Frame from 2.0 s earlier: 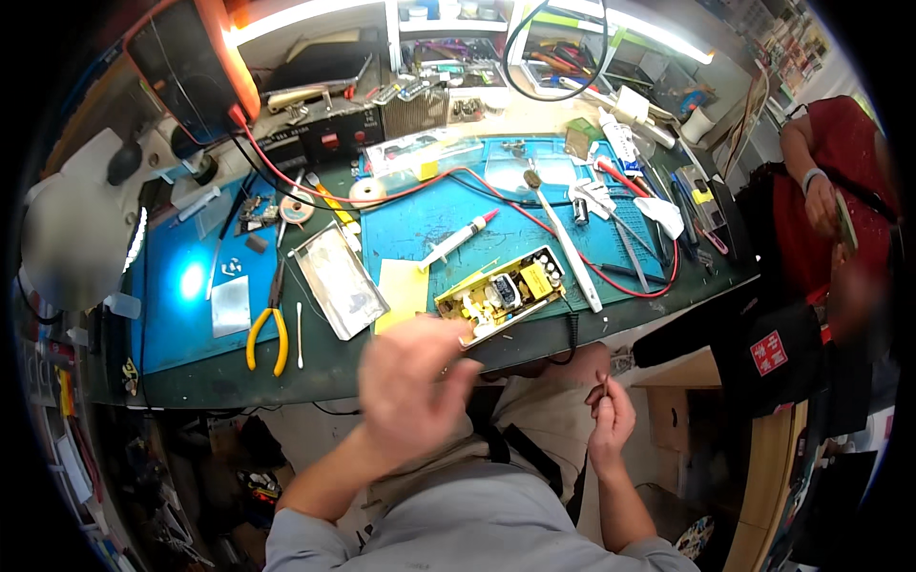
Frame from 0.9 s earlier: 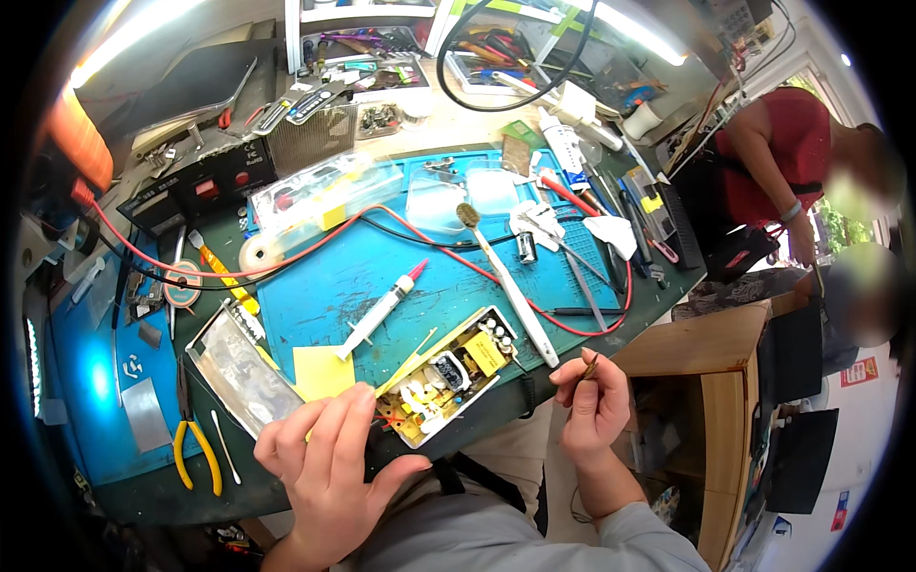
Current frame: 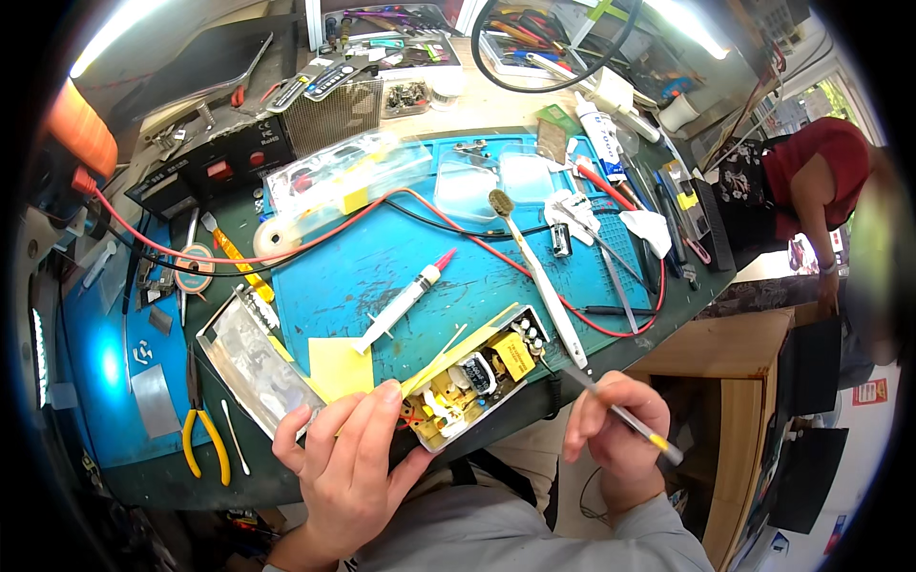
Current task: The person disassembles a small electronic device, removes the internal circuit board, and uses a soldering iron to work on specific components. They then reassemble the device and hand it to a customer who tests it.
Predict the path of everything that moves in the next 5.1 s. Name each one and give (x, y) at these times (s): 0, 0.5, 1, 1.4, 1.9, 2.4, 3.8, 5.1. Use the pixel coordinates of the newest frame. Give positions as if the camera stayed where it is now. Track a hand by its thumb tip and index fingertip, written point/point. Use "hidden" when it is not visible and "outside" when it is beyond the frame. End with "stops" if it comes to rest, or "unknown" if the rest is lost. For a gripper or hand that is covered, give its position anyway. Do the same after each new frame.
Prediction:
metal tweezers: (621, 412) (543, 429) (542, 422) (537, 419) (554, 420) (559, 438) (604, 479) (509, 409)
left hand: (418, 451)/(386, 394) (419, 451)/(389, 394) (420, 447)/(383, 385) (421, 449)/(382, 386) (422, 448)/(385, 388) (413, 449)/(383, 395) (463, 482)/(475, 465) (475, 449)/(430, 371)
right hand: (595, 432)/(587, 401) (508, 436)/(501, 408) (504, 429)/(497, 400) (494, 428)/(486, 400) (518, 430)/(514, 406) (511, 439)/(515, 425) (567, 491)/(559, 474) (527, 434)/(534, 426)

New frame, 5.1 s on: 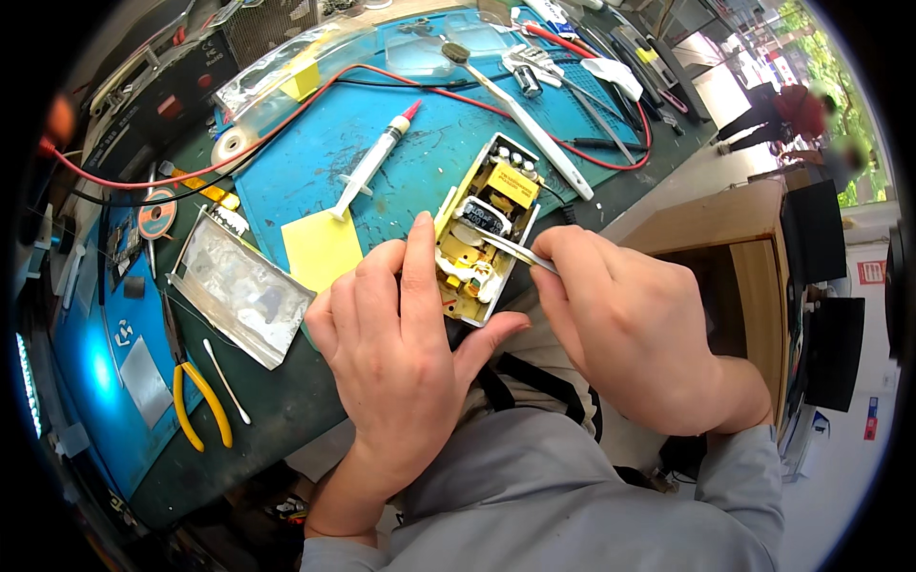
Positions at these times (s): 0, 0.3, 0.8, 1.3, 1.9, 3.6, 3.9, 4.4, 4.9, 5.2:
metal tweezers: (524, 253) (511, 251) (527, 248) (533, 240) (530, 253) (533, 239) (531, 255) (523, 244) (527, 229) (528, 223)
left hand: (498, 323)/(422, 223) (473, 307)/(423, 223) (480, 303)/(431, 226) (483, 304)/(426, 228) (488, 302)/(425, 226) (483, 297)/(428, 227) stops
right hand: (553, 281)/(558, 265) (538, 285)/(548, 278) (532, 268)/(548, 263) (536, 260)/(552, 260) (547, 276)/(559, 271) (527, 253)/(539, 245) (538, 276)/(551, 267) (525, 260)/(540, 257) (520, 249)/(528, 245) (517, 248)/(525, 244)

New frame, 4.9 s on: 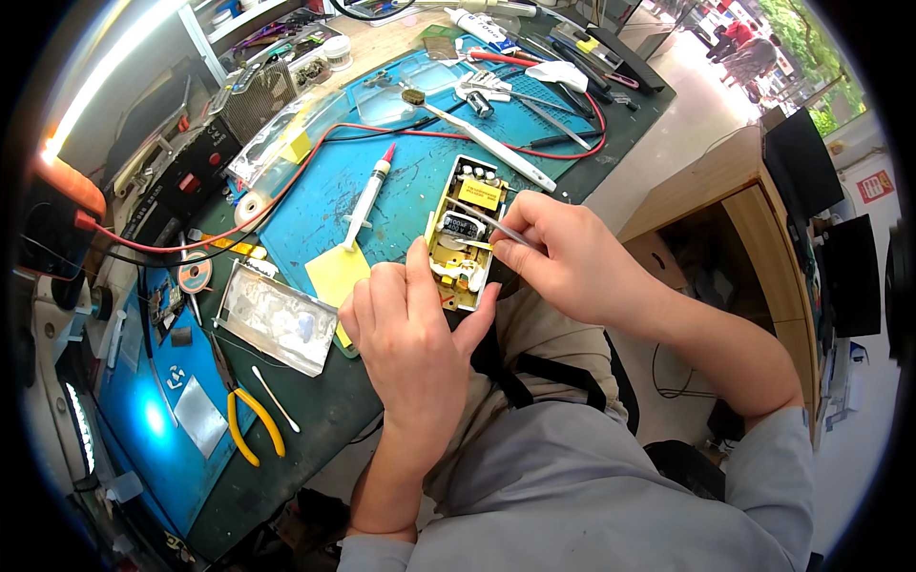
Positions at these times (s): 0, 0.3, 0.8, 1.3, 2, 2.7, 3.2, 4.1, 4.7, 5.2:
right hand: (501, 246)/(509, 242) (498, 246)/(507, 242) (516, 257)/(525, 248) (504, 251)/(511, 242) (519, 257)/(526, 243) (504, 251)/(514, 246) (521, 264)/(519, 250) (509, 250)/(501, 247) (497, 244)/(499, 233) (509, 257)/(505, 255)

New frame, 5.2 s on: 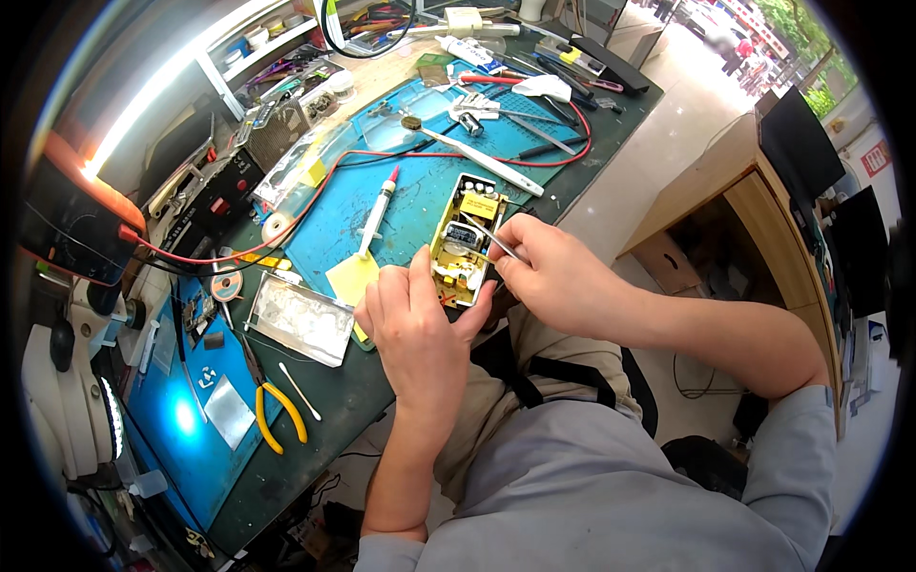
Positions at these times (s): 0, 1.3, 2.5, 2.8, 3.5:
metal tweezers: (499, 243) (503, 244) (492, 243) (489, 249) (480, 253)
right hand: (502, 257)/(500, 257) (505, 259)/(504, 252) (494, 254)/(492, 247) (494, 264)/(489, 255) (512, 278)/(509, 261)

